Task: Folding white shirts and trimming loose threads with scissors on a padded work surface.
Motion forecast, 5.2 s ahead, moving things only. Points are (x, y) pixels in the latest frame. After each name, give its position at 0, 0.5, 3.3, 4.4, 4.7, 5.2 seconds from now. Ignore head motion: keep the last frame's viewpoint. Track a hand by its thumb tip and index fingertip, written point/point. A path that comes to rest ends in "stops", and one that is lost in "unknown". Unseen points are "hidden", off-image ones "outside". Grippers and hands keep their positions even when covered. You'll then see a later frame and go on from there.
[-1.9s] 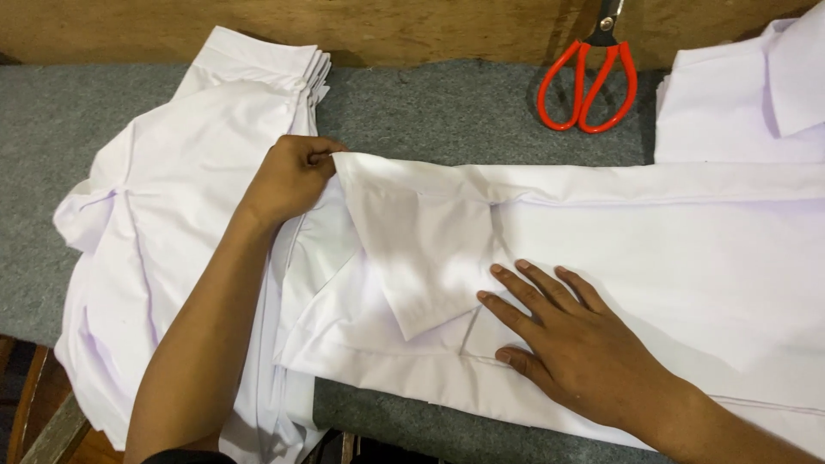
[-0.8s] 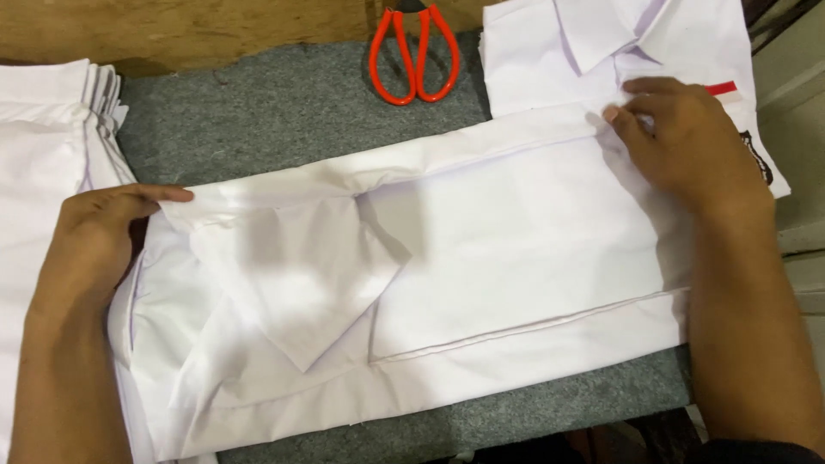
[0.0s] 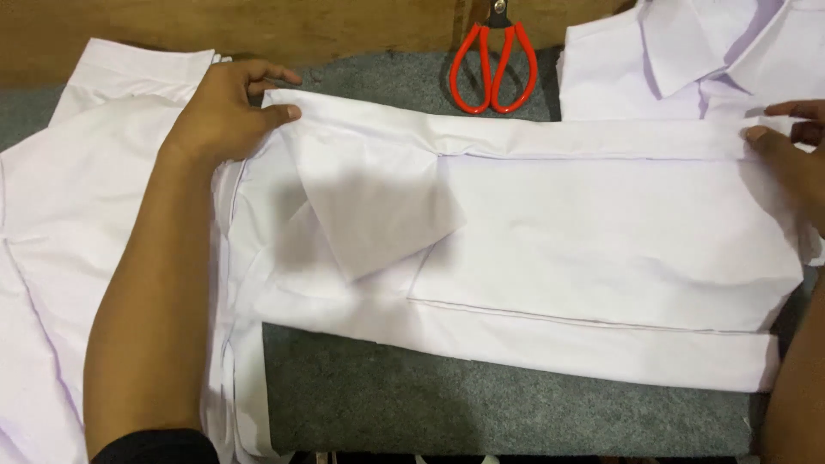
white school shirt with badge: (509, 238) (511, 220) (417, 347) (405, 249) (401, 247) (395, 242)
left hand: (296, 113)/(299, 85) (331, 61)/(329, 47) outside (236, 97)/(213, 86) (245, 99)/(220, 74) (244, 89)/(245, 73)
right hand: (751, 130)/(769, 112) (749, 144)/(760, 138) outside/(579, 402) (434, 74)/(441, 61) (418, 54)/(436, 61) (415, 44)/(407, 29)

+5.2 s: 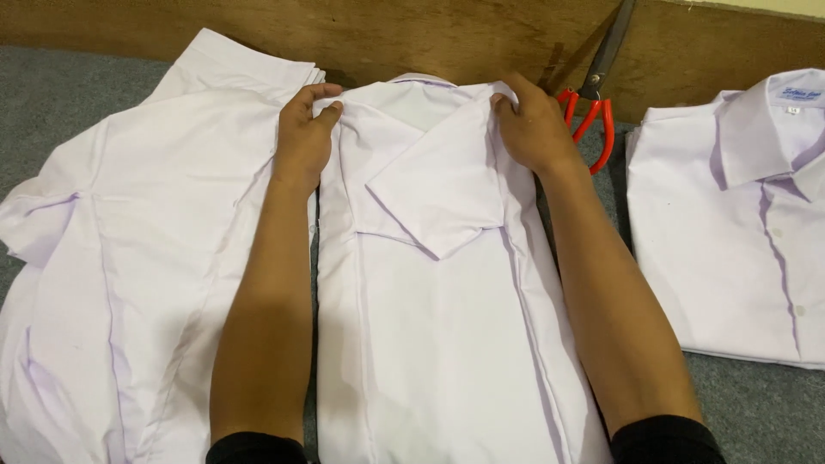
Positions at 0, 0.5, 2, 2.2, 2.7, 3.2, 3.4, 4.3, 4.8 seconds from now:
white school shirt with badge: (441, 273) (452, 272) (445, 267) (443, 267) (443, 266) (445, 264) (446, 264) (441, 273) (463, 287)
left hand: (336, 104)/(340, 90) (514, 75)/(499, 90) (340, 103)/(333, 94) (344, 95)/(345, 89) (363, 90)/(362, 89) (353, 78)/(356, 85) (345, 75)/(338, 73) (419, 90)/(444, 58) (530, 109)/(539, 109)
right hand: (504, 96)/(498, 81) (523, 95)/(526, 72) (536, 112)/(535, 91) (519, 95)/(521, 90) (515, 82)/(510, 73) (540, 75)/(526, 72) (545, 73)/(538, 66) (527, 100)/(540, 115) (540, 144)/(561, 179)

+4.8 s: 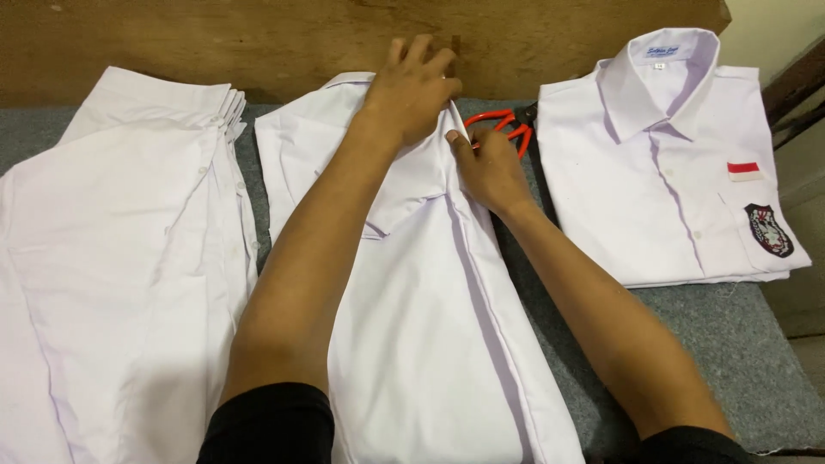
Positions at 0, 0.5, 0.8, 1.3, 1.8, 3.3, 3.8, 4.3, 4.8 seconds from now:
white school shirt with badge: (412, 277) (409, 279) (408, 280) (400, 288) (400, 290) (406, 350) (411, 356) (416, 381) (413, 392)
left hand: (440, 100)/(449, 99) (434, 103)/(445, 112) (441, 117)/(453, 102) (498, 234)/(503, 193) (549, 393)/(549, 320) outside outside outside outside
right hand: (452, 130)/(478, 158) (457, 259)/(497, 229) (518, 366)/(536, 316) (535, 448)/(549, 391) outside/(568, 432) outside outside outside outside

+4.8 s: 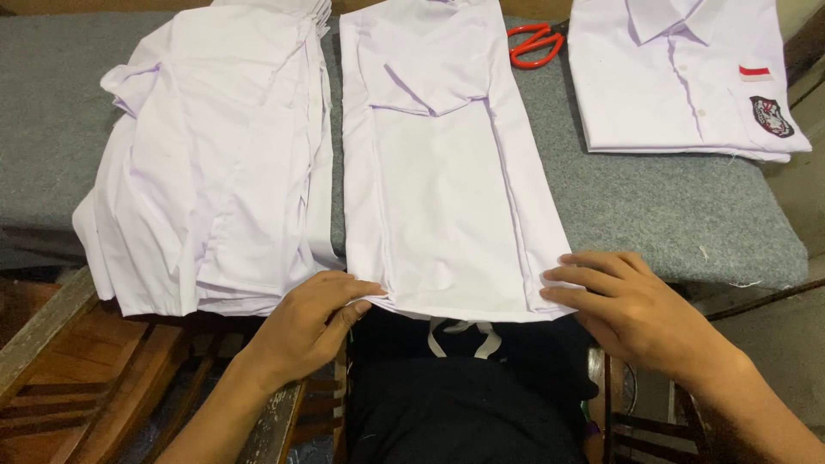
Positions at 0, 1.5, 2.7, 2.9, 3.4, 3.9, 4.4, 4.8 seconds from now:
white school shirt with badge: (445, 168) (434, 77) (429, 55) (429, 55) (429, 56) (431, 60) (432, 71) (430, 78)
left hand: (367, 309)/(385, 291) outside (341, 111)/(336, 102) (353, 116)/(334, 104) (349, 124)/(341, 139) (356, 126)/(343, 136) (366, 135)/(339, 105) (375, 162)/(340, 107)
right hand: (575, 310)/(544, 295) outside (524, 105)/(526, 108) (524, 137)/(524, 131) (527, 115)/(530, 118) (525, 118)/(541, 107) (529, 129)/(545, 121) (528, 130)/(539, 105)

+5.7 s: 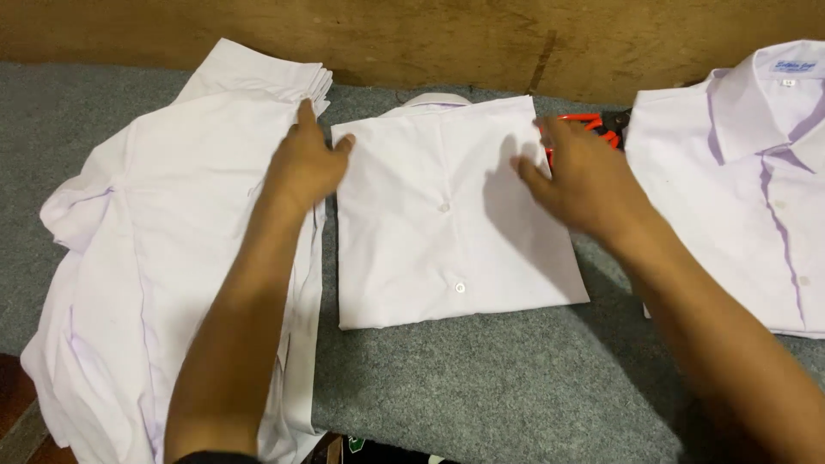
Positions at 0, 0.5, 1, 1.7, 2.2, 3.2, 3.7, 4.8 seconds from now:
white school shirt with badge: (451, 213) (453, 199) (452, 201) (447, 198) (440, 192) (449, 208) stops
left hand: (353, 144)/(310, 108) (343, 105)/(344, 98) (401, 151)/(387, 108) (452, 334)/(453, 272) (453, 341)/(454, 270) (434, 121)/(408, 103) (414, 108)/(389, 92) (430, 115)/(409, 96)
right hand: (517, 165)/(537, 138) (536, 107)/(542, 111) (478, 126)/(490, 86) (404, 165)/(399, 120) (402, 136)/(402, 98) (430, 120)/(438, 103) (433, 110)/(442, 95) (447, 123)/(453, 105)

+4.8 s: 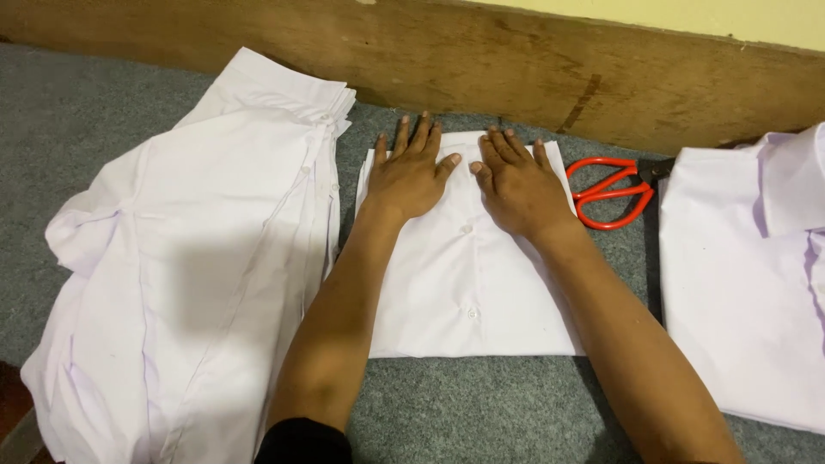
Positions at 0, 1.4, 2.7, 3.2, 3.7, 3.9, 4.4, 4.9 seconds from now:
white school shirt with badge: (468, 245) (474, 257) (462, 248) (497, 281) (560, 289) (537, 265) (486, 268) (479, 281)
left hand: (456, 155)/(435, 128) (462, 174)/(444, 127) (387, 187)/(349, 151) (470, 202)/(459, 132) (383, 150)/(433, 151) (339, 145)/(390, 137) (386, 169)/(391, 160) (386, 183)/(390, 179)
right hand: (474, 164)/(481, 142) (496, 220)/(509, 171) (476, 236)/(476, 195) (480, 248)/(496, 170) (638, 203)/(625, 116) (633, 189)/(613, 150) (574, 208)/(563, 199) (560, 183)/(566, 162)

